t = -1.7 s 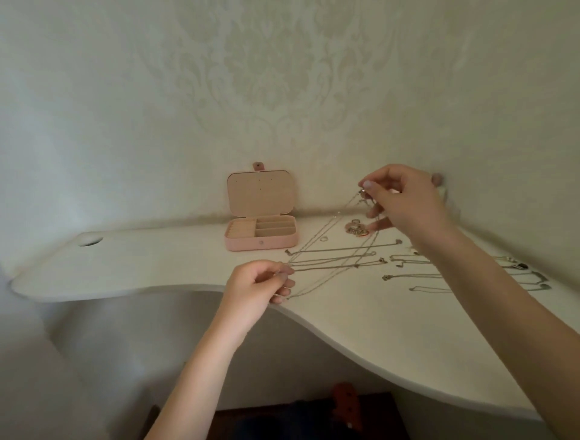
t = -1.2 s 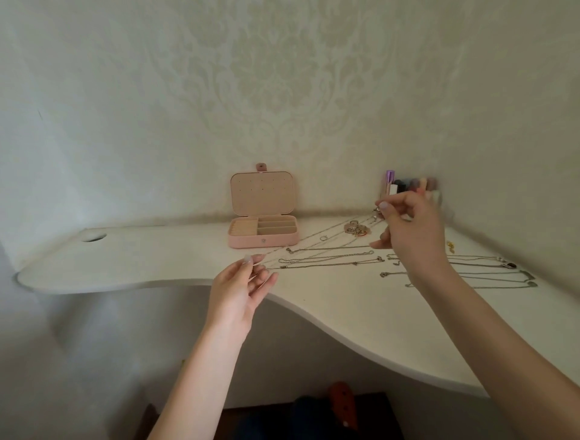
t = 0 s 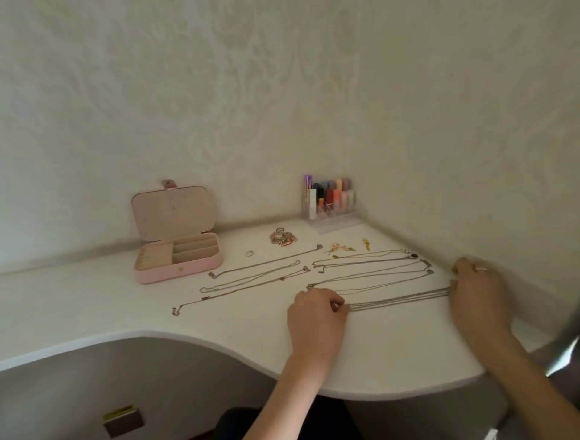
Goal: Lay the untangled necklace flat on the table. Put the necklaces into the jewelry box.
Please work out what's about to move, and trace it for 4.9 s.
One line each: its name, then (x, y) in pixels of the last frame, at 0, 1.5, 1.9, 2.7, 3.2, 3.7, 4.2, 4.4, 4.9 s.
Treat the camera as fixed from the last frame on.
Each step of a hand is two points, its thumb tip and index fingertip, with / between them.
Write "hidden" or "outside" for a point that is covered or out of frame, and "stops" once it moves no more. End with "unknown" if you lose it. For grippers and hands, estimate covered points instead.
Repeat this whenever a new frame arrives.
long silver chain necklace: (399, 299) (344, 307) stops
pink beaded bracelet: (284, 239) (282, 238) (278, 233) (272, 212) (273, 212) (280, 208) (278, 205) (281, 207) (296, 228)
red cord bracelet with gold charms: (288, 242) hidden hidden (288, 222) (294, 226) (292, 221) (286, 219) (299, 221) (305, 236)
silver chain bracelet: (277, 238) (278, 240) (277, 239) (264, 227) (258, 229) (271, 223) (277, 226) (274, 224) (260, 230)
left hand: (344, 298)/(346, 297) (268, 229)/(269, 230) (272, 228)/(274, 230) (265, 209)/(271, 216) (265, 206)/(269, 213) (274, 211)/(277, 216) (280, 221)/(283, 220) (272, 222)/(274, 217) (250, 215)/(260, 214)
right hand: (463, 291)/(462, 285) (285, 232)/(285, 228) (276, 219)/(276, 218) (275, 207)/(272, 213) (279, 207)/(278, 214) (283, 194)/(279, 202) (278, 190)/(274, 198) (285, 193)/(283, 200) (296, 214)/(297, 221)

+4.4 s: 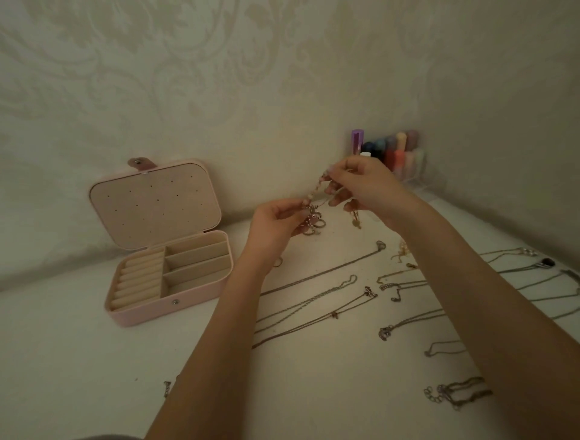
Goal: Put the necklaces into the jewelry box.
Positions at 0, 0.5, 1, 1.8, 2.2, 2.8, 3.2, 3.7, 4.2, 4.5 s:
silver chain necklace: (313, 277) (313, 277) (313, 277) (313, 277) (313, 277) (313, 277) (321, 278) (311, 255) (191, 230) (153, 238)
pink beaded bracelet: (320, 188) (342, 216) (321, 203) (320, 246) (331, 243) (324, 249) stops
red cord bracelet with gold charms: (355, 216) (360, 234) stops
silver chain bracelet: (310, 216) (289, 225) (277, 222) hidden hidden hidden hidden (267, 239) stops
left hand: (307, 212)/(308, 202) (272, 203)/(286, 199) (277, 207)/(279, 205) (297, 223)/(304, 216) (317, 242)/(324, 235) (289, 227)/(301, 224) (300, 246)/(313, 243) (301, 263)/(305, 252) (175, 223)/(184, 226) (185, 248)/(188, 252)
right hand: (327, 166)/(322, 177) (342, 196)/(344, 206) (321, 176)/(322, 190) (310, 225)/(312, 234) (344, 223)/(341, 216) (324, 260)/(323, 253) (377, 248)/(372, 241) (326, 176)/(315, 181) (230, 137)/(220, 139) (177, 168)/(166, 173)

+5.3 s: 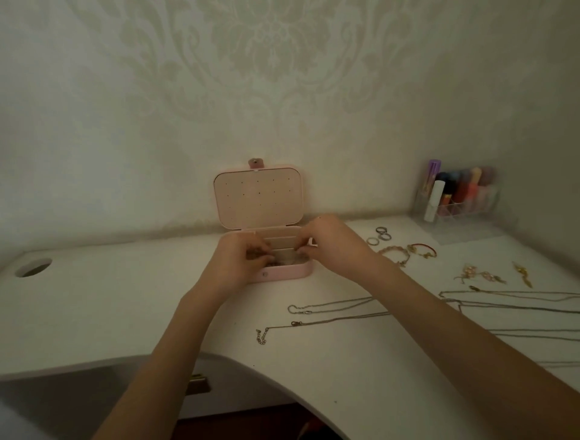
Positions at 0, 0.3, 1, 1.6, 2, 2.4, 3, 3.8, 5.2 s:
silver chain necklace: (284, 256) (298, 282) (298, 282) (298, 282) (298, 282) (298, 282) hidden hidden hidden
silver loop chain necklace: (333, 305) (333, 305) (353, 298) (371, 293) (375, 280) (366, 251) (356, 236) (324, 240) hidden
pink jewelry box: (262, 231) (262, 231) (262, 231) (262, 231) (262, 231) (262, 231) (262, 231) (262, 231) (276, 257)
left hand: (268, 258)/(273, 256) (276, 256)/(292, 244) (310, 273)/(332, 253) (365, 274)/(368, 256) (377, 262)/(381, 273) (368, 252)/(371, 259) (322, 263)/(324, 273) (272, 262)/(284, 261) (300, 298)/(305, 295)
right hand: (300, 248)/(296, 249) (353, 264)/(353, 259) (400, 286)/(408, 288) (389, 284)/(394, 286) (377, 256)/(380, 261) (381, 228)/(383, 223) (404, 198)/(404, 189) (364, 211)/(354, 203) (402, 302)/(393, 288)

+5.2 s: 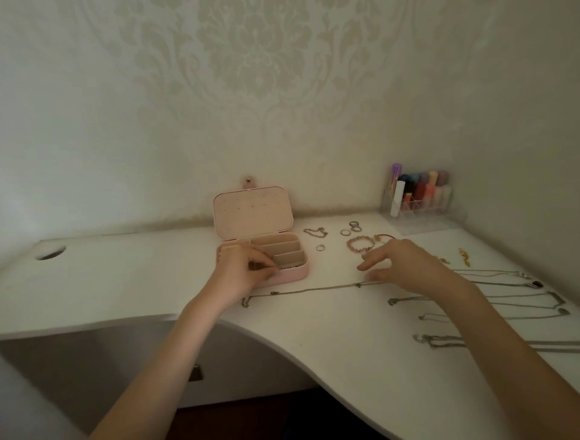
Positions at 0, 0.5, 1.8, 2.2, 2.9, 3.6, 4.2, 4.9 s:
thin necklace with small charm: (317, 289) (319, 288) (260, 239) (262, 217) (291, 219) (283, 245) (290, 259) (311, 288)
pink jewelry box: (259, 239) (264, 253) (274, 255) stops
left hand: (279, 274)/(282, 270) (282, 274)/(285, 277) (269, 206)/(275, 210) (258, 202)/(261, 206) (254, 253)/(259, 254) (283, 262)/(286, 228) (279, 269)/(279, 272) (297, 288)/(301, 285)
right hand: (361, 276)/(356, 266) (386, 271)/(379, 273) (292, 224)/(275, 223) (284, 232)/(283, 239) (346, 164)/(341, 169) (290, 198)/(285, 202) (300, 252)/(298, 246) (327, 283)/(325, 285)

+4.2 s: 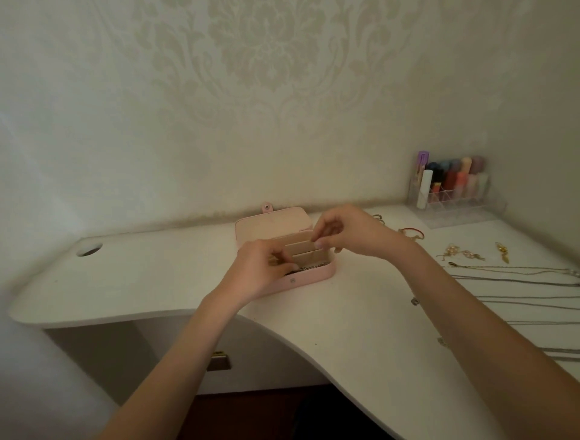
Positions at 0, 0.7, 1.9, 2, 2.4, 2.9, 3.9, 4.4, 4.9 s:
thin necklace with small charm: (306, 256) (328, 285) hidden hidden hidden hidden hidden hidden hidden
necklace with dark pendant: (512, 280) (512, 280) (514, 280) (492, 271) (394, 234) (336, 231) (349, 233) (329, 232) (324, 239)
left hand: (296, 266)/(295, 268) (313, 286)/(317, 283) (454, 267)/(462, 247) (474, 268)/(461, 234) (379, 244)/(392, 232) (328, 261)/(331, 253) (324, 265)/(332, 262) (331, 264)/(340, 263) (317, 271)/(325, 263)
right hand: (316, 248)/(314, 242) (344, 281)/(342, 283) (537, 244)/(510, 238) (493, 234)/(469, 229) (414, 175)/(397, 169) (341, 169)/(332, 162) (344, 155)/(337, 148) (326, 159)/(319, 153) (323, 177)/(312, 176)

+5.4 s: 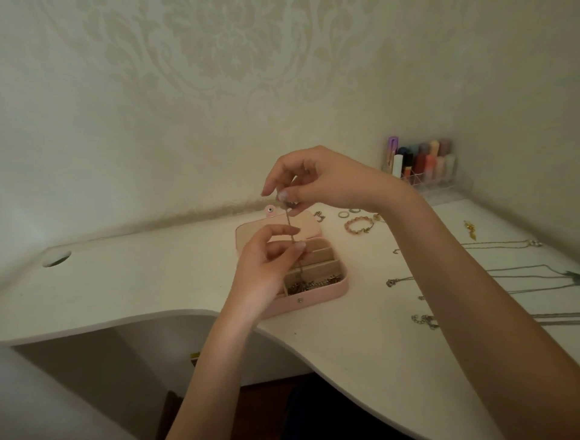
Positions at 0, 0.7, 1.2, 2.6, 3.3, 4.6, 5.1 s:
necklace with dark pendant: (292, 236) (319, 276) hidden hidden hidden hidden hidden
thin gold necklace: (489, 245) (489, 245) (489, 245) (425, 223) (345, 177) (314, 214) (322, 254)
left hand: (301, 243)/(298, 232) (309, 276)/(314, 274) (357, 268)/(367, 261) (415, 210)/(413, 198) (328, 213)/(337, 222) (315, 251)/(311, 226) (298, 270)/(306, 268)
right hand: (282, 196)/(267, 194) (330, 269)/(323, 265) (411, 239)/(407, 239) (417, 186)/(415, 187) (348, 142)/(346, 138) (299, 194)/(294, 188) (333, 248)/(327, 245)

